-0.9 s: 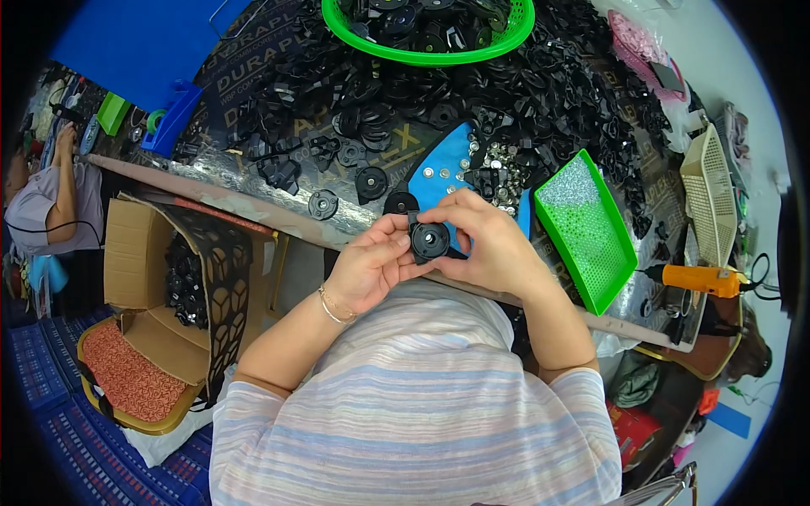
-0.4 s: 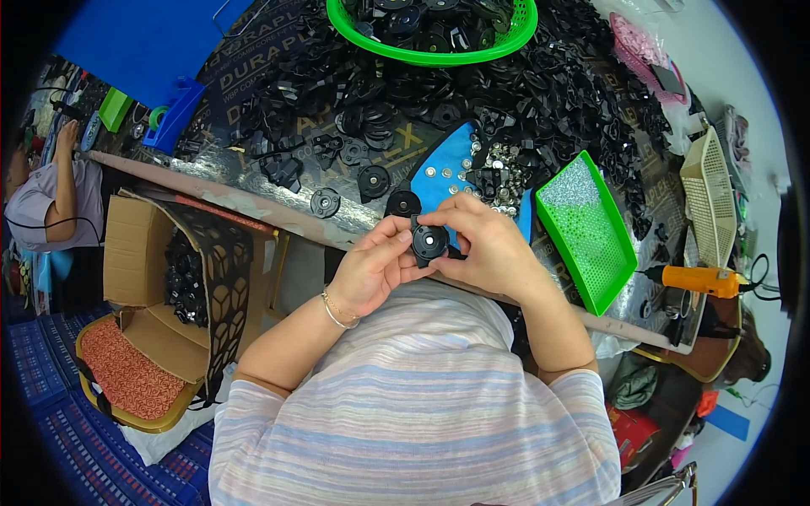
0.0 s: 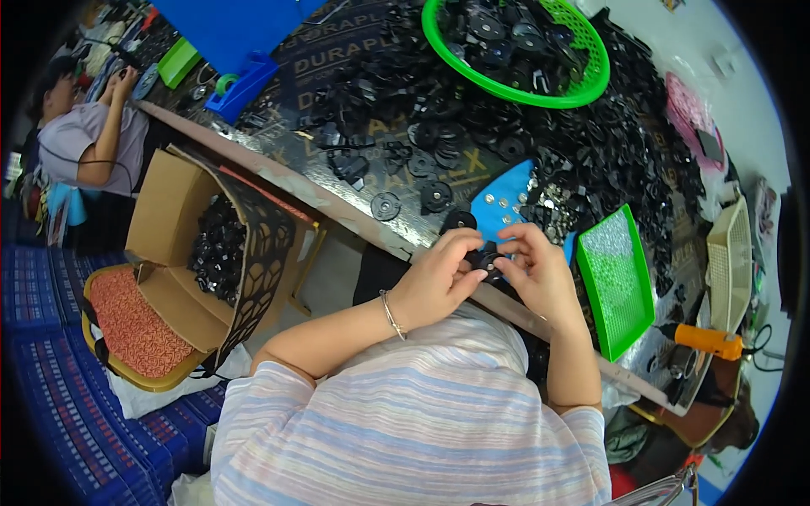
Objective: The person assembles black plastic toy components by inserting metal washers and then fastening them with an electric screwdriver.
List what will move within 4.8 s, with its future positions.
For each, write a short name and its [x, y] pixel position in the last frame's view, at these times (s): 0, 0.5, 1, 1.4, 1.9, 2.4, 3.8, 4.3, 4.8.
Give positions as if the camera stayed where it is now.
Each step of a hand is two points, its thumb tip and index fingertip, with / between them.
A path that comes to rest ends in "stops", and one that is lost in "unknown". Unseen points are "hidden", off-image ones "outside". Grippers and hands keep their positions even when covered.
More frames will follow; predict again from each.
black plastic base piece: hidden hidden [426, 185] [485, 249] [485, 255] [483, 255] [485, 259] [481, 261] [475, 266]
small metal washer: hidden hidden hidden hidden [503, 203] hidden [489, 259] [484, 261] [479, 266]
left hand: [480, 273]/[479, 243] [348, 120]/[326, 104] [421, 159]/[413, 154] [475, 236]/[470, 234] [474, 243]/[472, 241] [476, 247]/[475, 240] [473, 252]/[471, 247] [471, 255]/[469, 249] unknown
right hand: [500, 265]/[504, 237] [521, 244]/[529, 223] [514, 231]/[515, 215] [508, 229]/[510, 218] [511, 221]/[514, 213] [498, 267]/[502, 254] [503, 162]/[516, 138] [502, 165]/[515, 139] [497, 157]/[506, 140]

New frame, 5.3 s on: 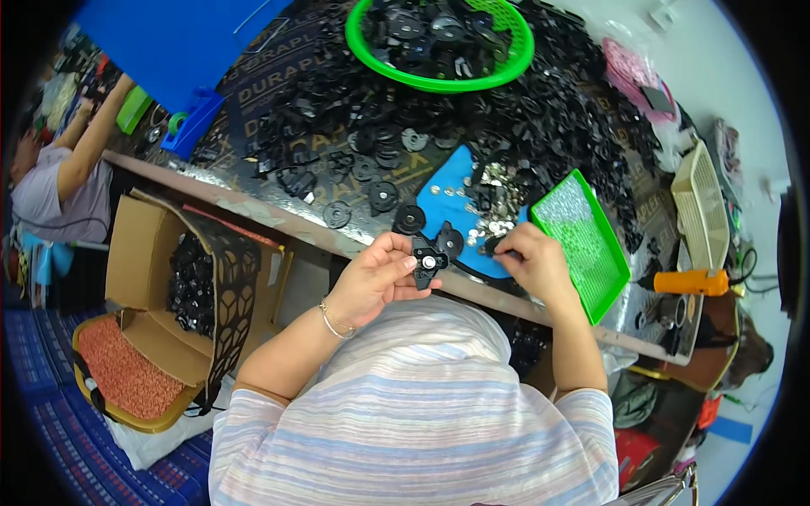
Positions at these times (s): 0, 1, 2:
black plastic base piece: [427, 262] [450, 267] [453, 274]
small metal washer: [429, 262] [453, 266] hidden
round black plastic disc: [497, 247] [486, 261] [468, 279]
left hand: [412, 257]/[412, 254] [435, 260]/[445, 252] [448, 277]/[453, 258]
right hand: [500, 258]/[500, 247] [477, 284]/[490, 243] [476, 295]/[480, 258]

